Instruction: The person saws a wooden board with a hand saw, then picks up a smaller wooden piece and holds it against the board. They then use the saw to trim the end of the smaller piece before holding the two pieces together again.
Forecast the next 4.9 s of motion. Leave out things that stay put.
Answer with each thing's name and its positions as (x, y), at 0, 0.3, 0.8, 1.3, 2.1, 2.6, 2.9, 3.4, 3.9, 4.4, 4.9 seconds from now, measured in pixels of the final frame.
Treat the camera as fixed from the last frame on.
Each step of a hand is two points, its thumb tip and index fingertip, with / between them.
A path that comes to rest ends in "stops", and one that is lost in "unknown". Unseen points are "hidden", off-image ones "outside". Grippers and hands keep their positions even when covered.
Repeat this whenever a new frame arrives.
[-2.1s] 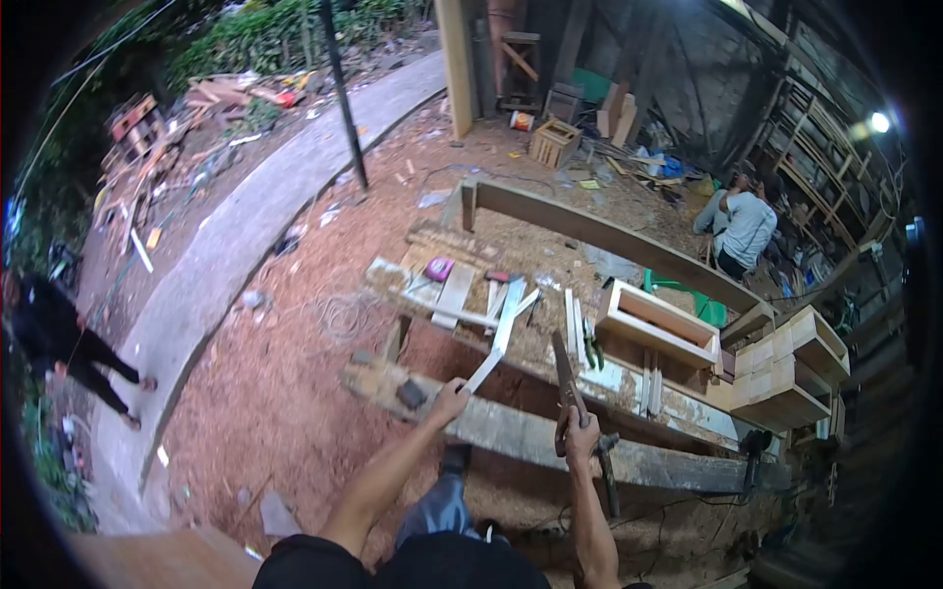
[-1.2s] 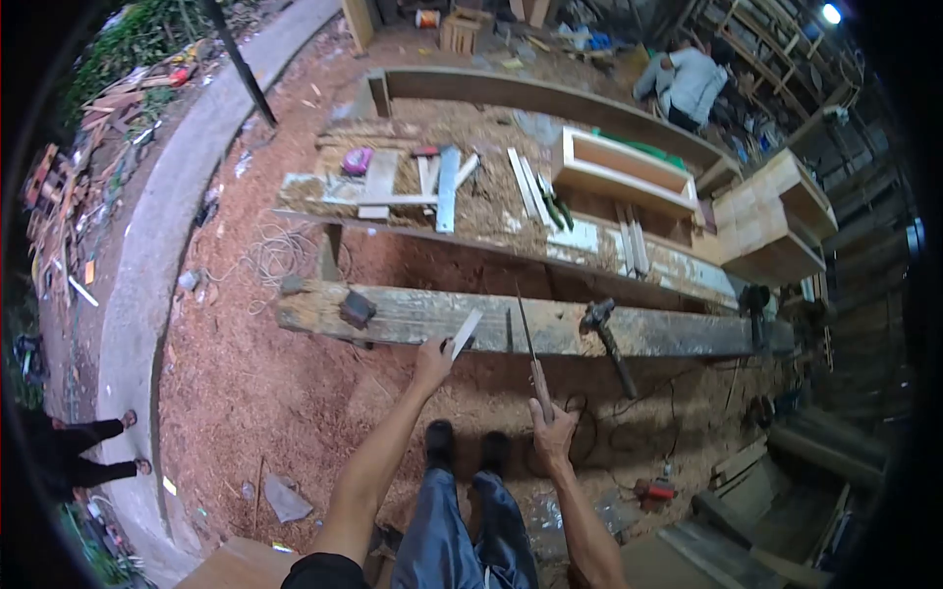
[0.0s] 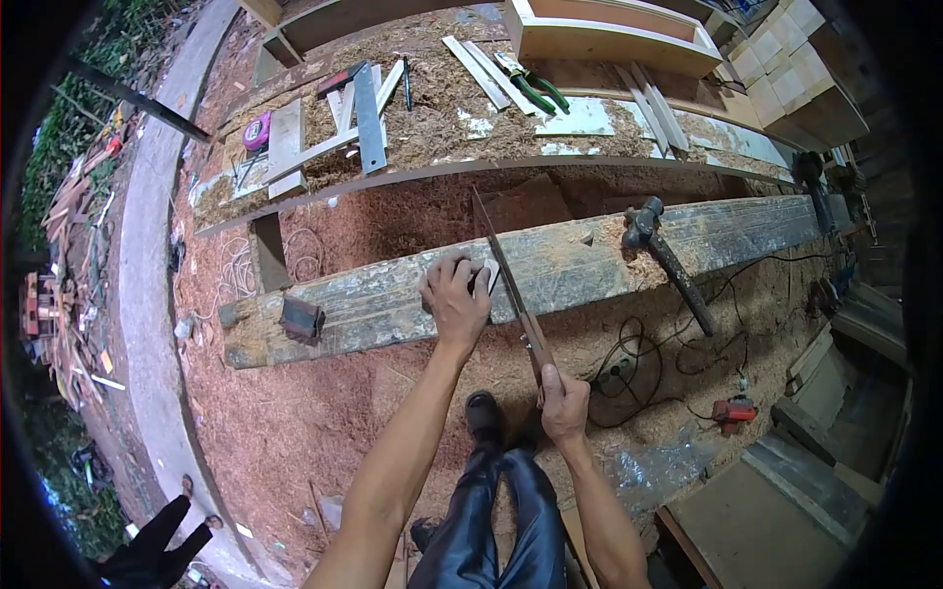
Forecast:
hand saw with wooden handle: (520, 305) (507, 306) (509, 303) (508, 303) (511, 314) (517, 329) (499, 292) (498, 283) stops
left hand: (481, 274)/(476, 271) (478, 274)/(473, 269) (479, 273)/(476, 270) (479, 272)/(475, 271) (480, 272)/(475, 267) (478, 272)/(474, 265) (476, 268)/(472, 260) (455, 241)/(449, 244) stops
right hand: (550, 365)/(543, 391) (534, 372)/(539, 392) (532, 374)/(542, 398) (536, 373)/(541, 396) (535, 383)/(539, 405) (541, 398)/(543, 417) (522, 354)/(528, 378) (525, 350)/(532, 377) (526, 346)/(530, 370) stops

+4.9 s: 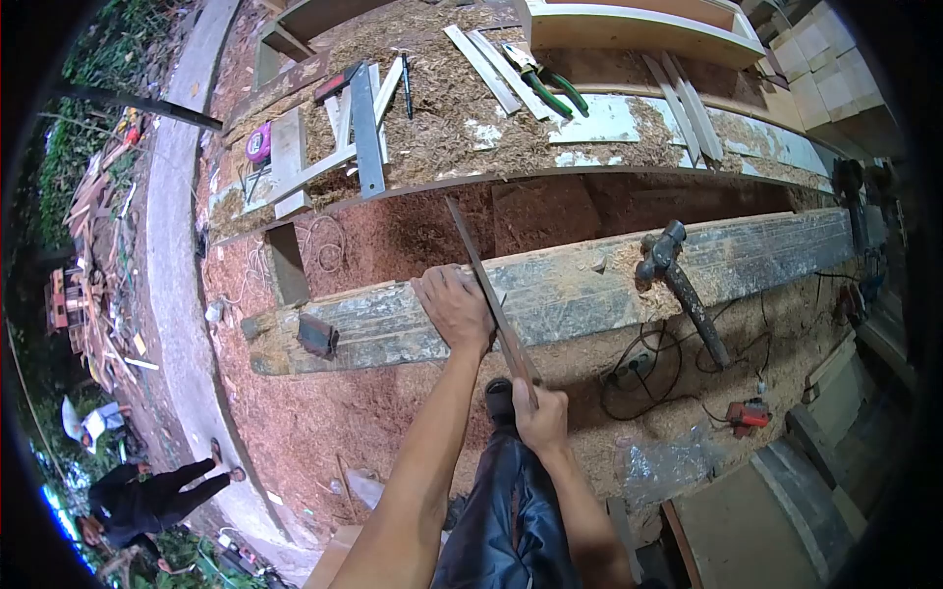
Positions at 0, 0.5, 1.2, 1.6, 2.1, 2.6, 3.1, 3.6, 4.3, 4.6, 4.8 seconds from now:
hand saw with wooden handle: (498, 311) (512, 342) (508, 342) (542, 379) (538, 356) (531, 364) (534, 368) (523, 357) (486, 297) (498, 288) (526, 303)
left hand: (460, 274)/(454, 273) (461, 272)/(455, 273) (465, 272)/(459, 273) (461, 278)/(453, 275) (460, 276)/(454, 272) (461, 275)/(455, 272) (462, 275)/(453, 272) (463, 274)/(453, 273) (463, 267)/(459, 264) (465, 263)/(455, 260) (491, 280)/(470, 265)
right hand: (516, 382)/(521, 400) (528, 414)/(532, 429) (526, 415)/(532, 429) (570, 446)/(574, 458) (567, 426)/(575, 441) (558, 431)/(564, 443) (561, 435)/(566, 449) (546, 424)/(549, 438) (523, 358)/(537, 377) (534, 352)/(548, 370) (563, 363)/(574, 385)

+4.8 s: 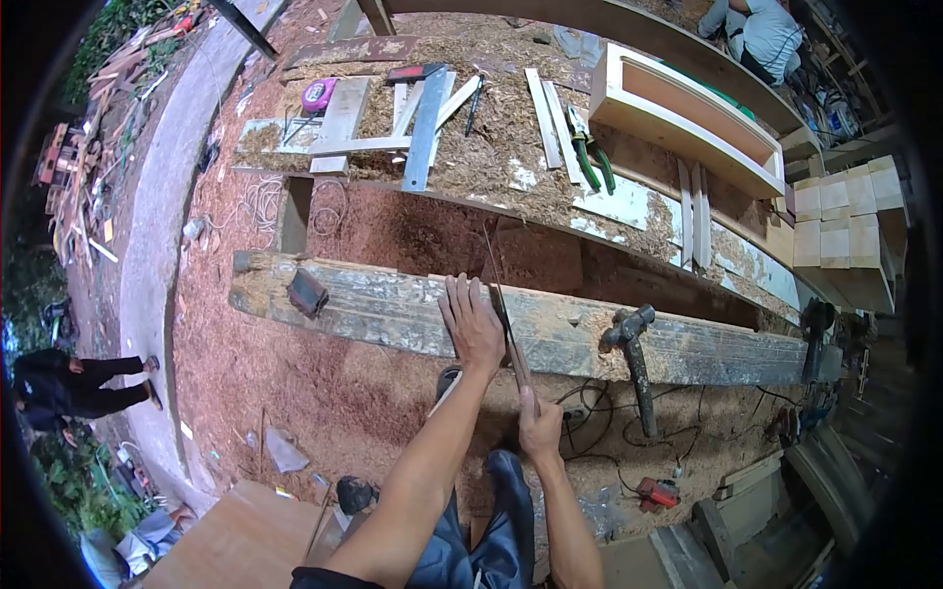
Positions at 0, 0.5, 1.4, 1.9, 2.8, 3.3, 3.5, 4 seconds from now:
hand saw with wooden handle: (508, 330) (505, 327) (504, 331) (507, 306) (512, 319) (513, 322) (513, 323) (502, 341)
left hand: (486, 301)/(472, 282) (480, 298)/(472, 282) (473, 297)/(466, 283) (479, 267)/(472, 259) (480, 278)/(479, 280) (483, 289)/(477, 280) (483, 305)/(476, 278) (477, 290)/(469, 277)
right hand: (524, 388)/(525, 409) (523, 386)/(528, 406) (522, 389)/(524, 403) (530, 364)/(530, 384) (520, 374)/(519, 400) (526, 376)/(520, 399) (528, 379)/(514, 411) (506, 403)/(495, 425)

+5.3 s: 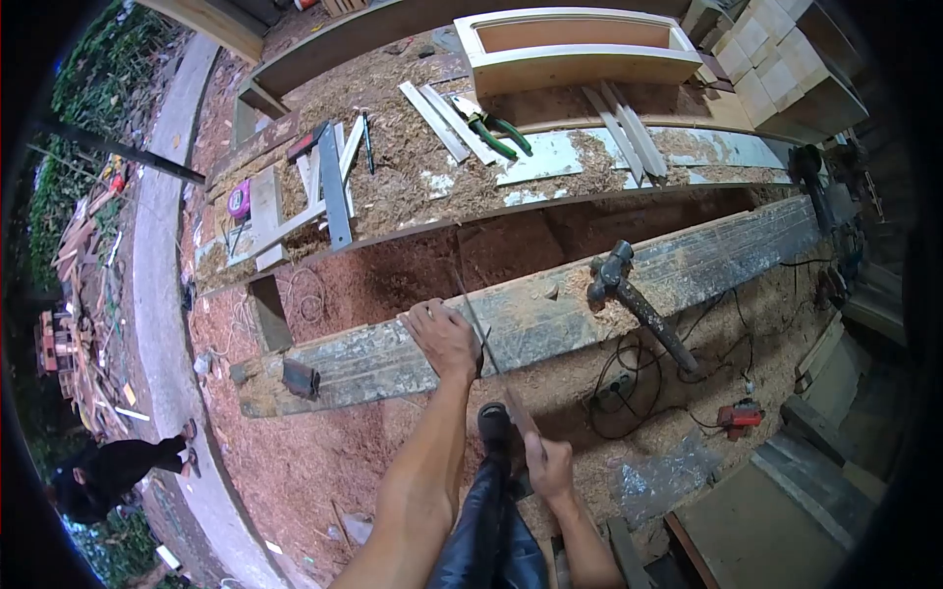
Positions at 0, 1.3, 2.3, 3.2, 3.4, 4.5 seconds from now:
hand saw with wooden handle: (498, 375) (486, 351) (493, 364) (482, 340) (506, 400) (483, 340)
right hand: (530, 433)/(533, 455) (508, 412)/(508, 432) (515, 423)/(516, 445) (510, 406)/(515, 430) (524, 464)/(527, 479) (512, 399)/(518, 422)

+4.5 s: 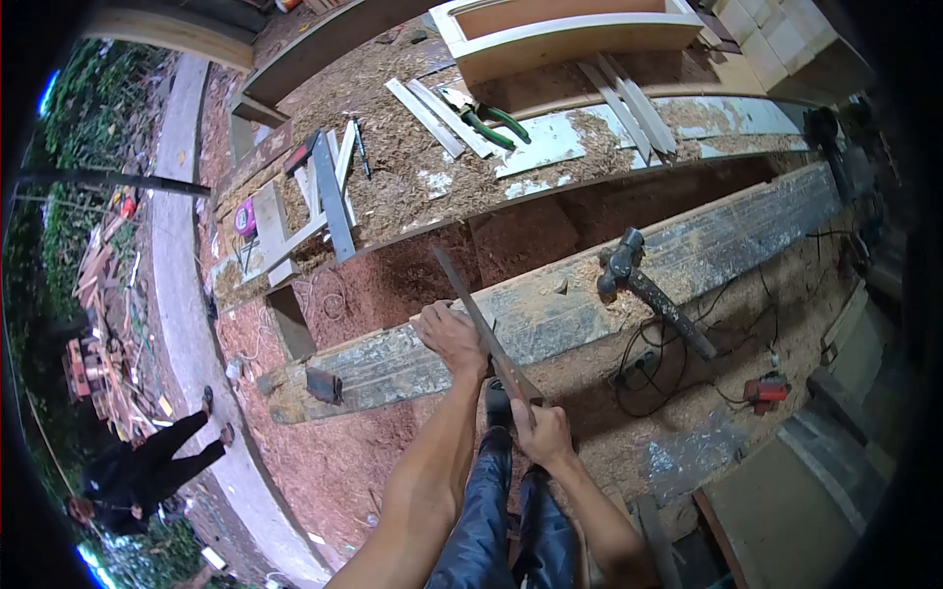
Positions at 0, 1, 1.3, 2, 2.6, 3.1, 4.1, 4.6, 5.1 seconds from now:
hand saw with wooden handle: (492, 342) (516, 384) (482, 322) (491, 328) (492, 356) (488, 355) (496, 410) (490, 357) (493, 389)
thin pale wooden strip: (483, 325) (484, 321) (482, 321) (487, 324) (486, 345) stops
left hand: (455, 313)/(445, 307) (455, 311)/(450, 306) (455, 312)/(449, 307) (466, 308)/(460, 299) stops
right hand: (522, 401)/(531, 421) (550, 449)/(551, 465) (509, 381)/(516, 403) (500, 392)/(503, 413) (489, 416)/(486, 432) (488, 423)/(485, 441) (493, 470)/(490, 486) (499, 424)/(495, 441) (495, 459)/(490, 469)

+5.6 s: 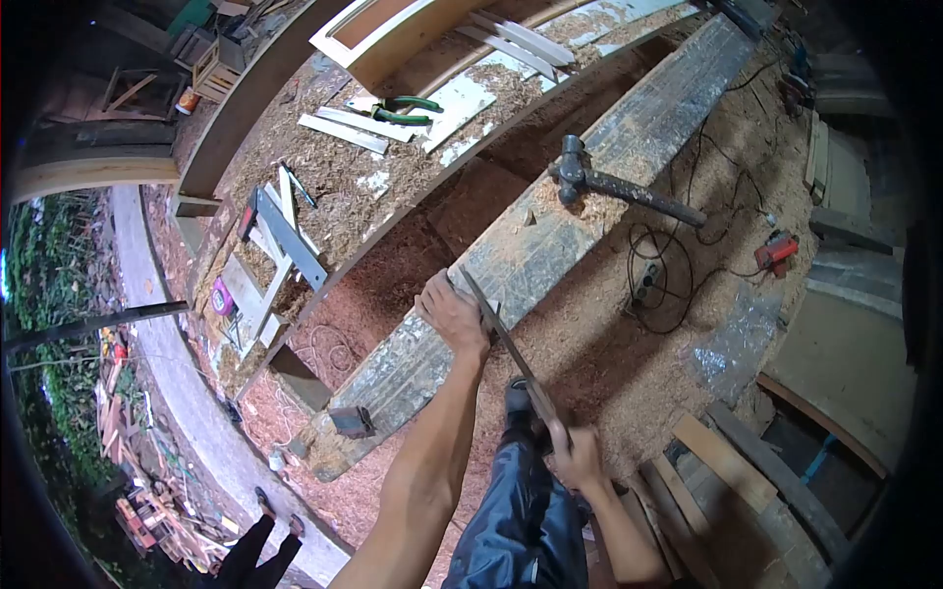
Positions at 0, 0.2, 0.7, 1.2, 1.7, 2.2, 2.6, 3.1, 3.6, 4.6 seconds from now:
hand saw with wooden handle: (520, 361) (497, 325) (515, 349) (531, 366) (493, 324) (450, 327) (423, 359) (405, 357) (413, 370) (415, 365)
thin pale wooden strip: (483, 308) (478, 306) (480, 303) (479, 305) (477, 302) (425, 323) hidden hidden hidden hidden
left hand: (454, 286)/(444, 272) (453, 293)/(444, 280) (451, 284)/(445, 274) (448, 284)/(441, 275) (445, 288)/(436, 275) (400, 315)/(398, 311) (377, 354)/(365, 350) (357, 362)/(356, 362) (358, 361)/(355, 362) (368, 357)/(357, 358)
right hand: (548, 419)/(548, 436) (538, 395)/(548, 416) (552, 410)/(557, 425) (571, 428)/(573, 444) (539, 383)/(552, 403) (498, 361)/(531, 377) (468, 385)/(501, 387) (452, 378)/(489, 380) (457, 399)/(489, 403) (450, 384)/(494, 399)

